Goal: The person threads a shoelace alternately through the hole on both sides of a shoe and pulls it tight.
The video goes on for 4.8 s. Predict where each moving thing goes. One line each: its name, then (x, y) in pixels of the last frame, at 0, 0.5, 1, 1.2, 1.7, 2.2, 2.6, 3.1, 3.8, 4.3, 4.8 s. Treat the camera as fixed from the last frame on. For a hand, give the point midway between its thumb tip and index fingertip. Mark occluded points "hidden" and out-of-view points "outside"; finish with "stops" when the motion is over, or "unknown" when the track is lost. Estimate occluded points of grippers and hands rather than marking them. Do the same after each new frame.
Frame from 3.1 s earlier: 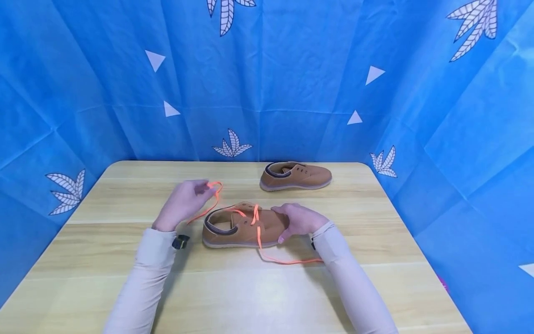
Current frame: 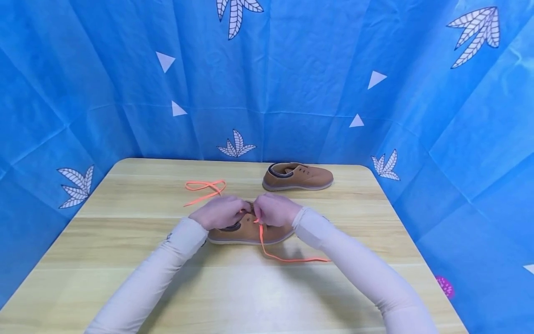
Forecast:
left hand: (243, 217) (236, 218) (236, 216) (238, 214) (235, 201) (224, 178) (223, 193) (220, 203) (235, 192) (245, 200) (246, 202)
right hand: (257, 220) (258, 222) (266, 218) (270, 222) (271, 224) (270, 224) (271, 224) (271, 224) (275, 259) (295, 222) (282, 196)

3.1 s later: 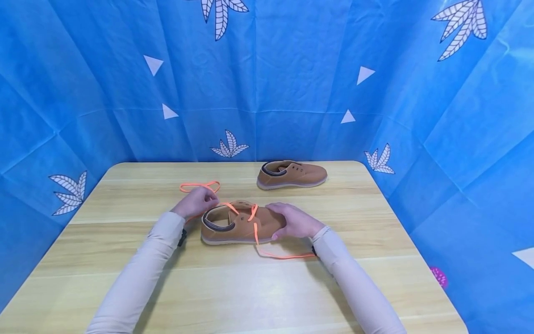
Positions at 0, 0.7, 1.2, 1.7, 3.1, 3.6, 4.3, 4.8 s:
left hand: (214, 203) (227, 192) (238, 200) stops
right hand: (265, 223) (269, 257) (287, 220) (273, 195) (239, 182) (236, 170) (237, 143) (242, 185)

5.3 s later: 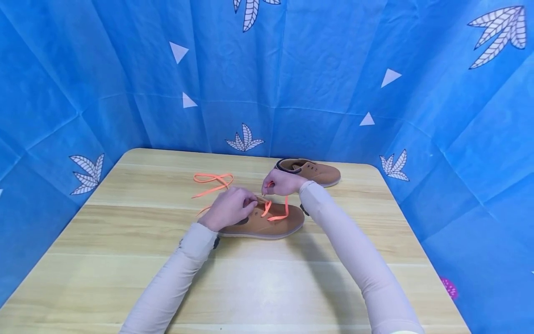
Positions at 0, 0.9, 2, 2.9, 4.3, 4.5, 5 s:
left hand: (253, 205) (259, 210) (257, 208) (244, 265) (240, 267) (237, 258) (250, 228)
right hand: (261, 193) (257, 193) (280, 221) (281, 222) (265, 202) (268, 198) (275, 205)

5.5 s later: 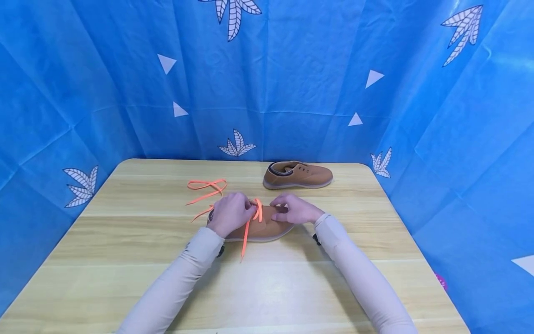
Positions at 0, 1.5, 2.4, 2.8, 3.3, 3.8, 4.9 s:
left hand: (248, 213) (240, 229) (228, 234) (227, 228) (235, 220) (242, 220) (243, 221)
right hand: (267, 213) (264, 208) (241, 205) (229, 231) (239, 187) (240, 186) (247, 210)

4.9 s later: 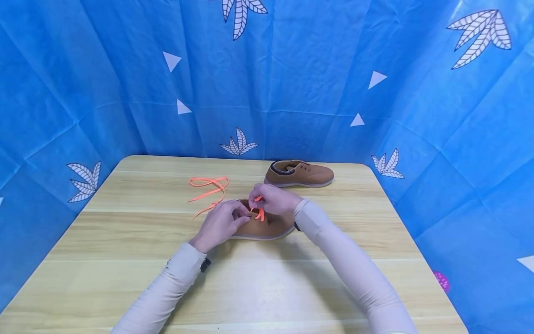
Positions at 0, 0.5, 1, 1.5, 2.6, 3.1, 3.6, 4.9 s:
left hand: (245, 219) (246, 219) (246, 218) (243, 219) (242, 227) (241, 236) (231, 270) (245, 241)
right hand: (250, 208) (249, 210) (248, 212) (251, 212) (271, 218) stops

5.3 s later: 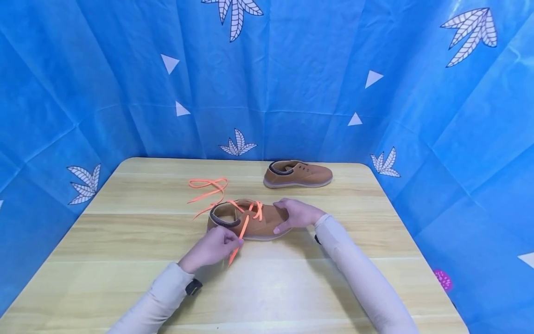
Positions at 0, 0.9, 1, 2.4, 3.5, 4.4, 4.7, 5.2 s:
left hand: (237, 249) (223, 219) (223, 218) (225, 219) (241, 201) stops
right hand: (269, 216) (227, 205) (226, 202) (226, 160) (247, 207) (243, 205) (243, 205) (262, 203)

